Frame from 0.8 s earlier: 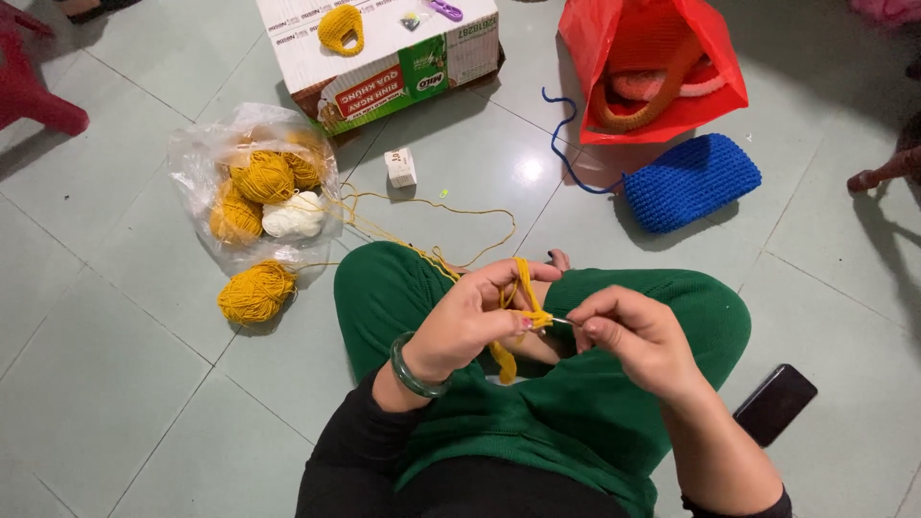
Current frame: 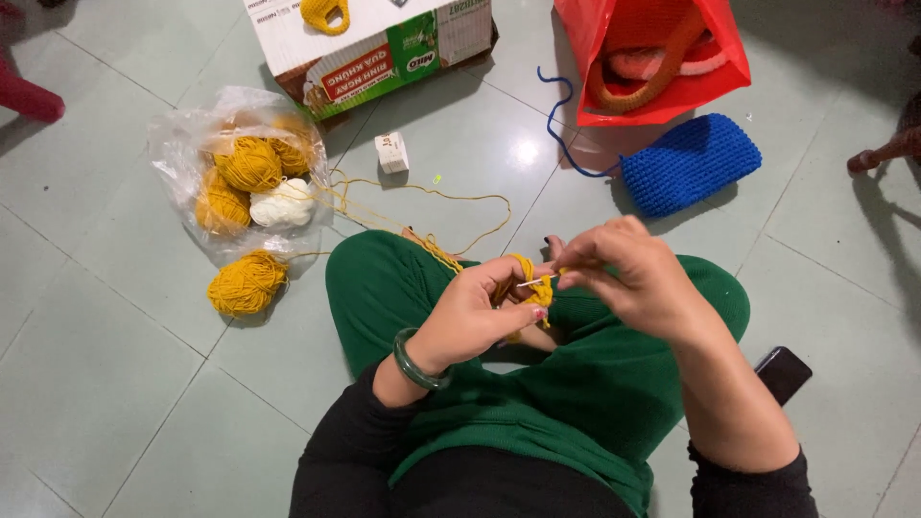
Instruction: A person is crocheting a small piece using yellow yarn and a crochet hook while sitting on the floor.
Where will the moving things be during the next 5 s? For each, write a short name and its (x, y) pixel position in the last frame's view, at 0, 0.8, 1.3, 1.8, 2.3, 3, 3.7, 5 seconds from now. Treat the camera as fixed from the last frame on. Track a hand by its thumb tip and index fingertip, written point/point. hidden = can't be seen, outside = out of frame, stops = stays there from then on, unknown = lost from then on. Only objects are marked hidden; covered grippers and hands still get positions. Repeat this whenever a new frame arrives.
yellow-handled crochet hook: (551, 276) (472, 12) (462, 25) (482, 28) (504, 19) (537, 22) (531, 21) outside
small unfinished yellow crochet piece: (538, 292) (446, 87) (469, 79) (488, 74) (472, 69) (491, 74) (494, 68) (497, 58)
neon green stitch marker: (437, 178) (437, 178) (526, 120) (533, 120) (538, 50) (515, 93) (509, 69) (522, 66)
left hand: (544, 312)/(539, 292) (435, 49)/(440, 81) (459, 67)/(466, 79) (475, 60)/(485, 68) (469, 57)/(477, 62) (495, 48)/(490, 75) (498, 60)/(502, 78) (479, 39)/(487, 44)
right hand: (560, 279)/(563, 265) (590, 16)/(605, 4) (516, 123)/(536, 121) (531, 126)/(540, 122) (527, 54)/(528, 63) (519, 84)/(522, 97) (513, 55)/(506, 35) (520, 60)/(520, 64)

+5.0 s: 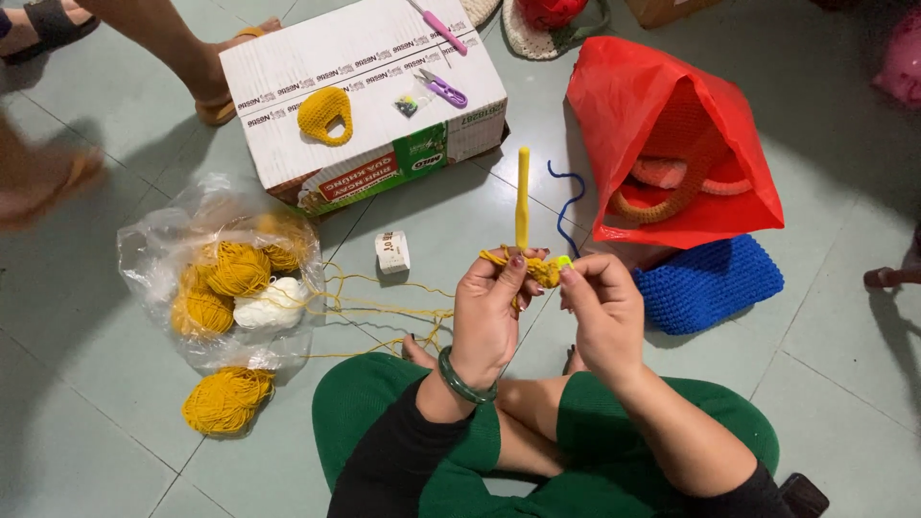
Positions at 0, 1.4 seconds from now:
yellow-handled crochet hook: (522, 204) (525, 223)
neon green stitch marker: (563, 263) (539, 279)
left hand: (519, 252)/(527, 251) (513, 270)/(519, 281)
right hand: (564, 272)/(564, 276) (531, 289)/(532, 301)

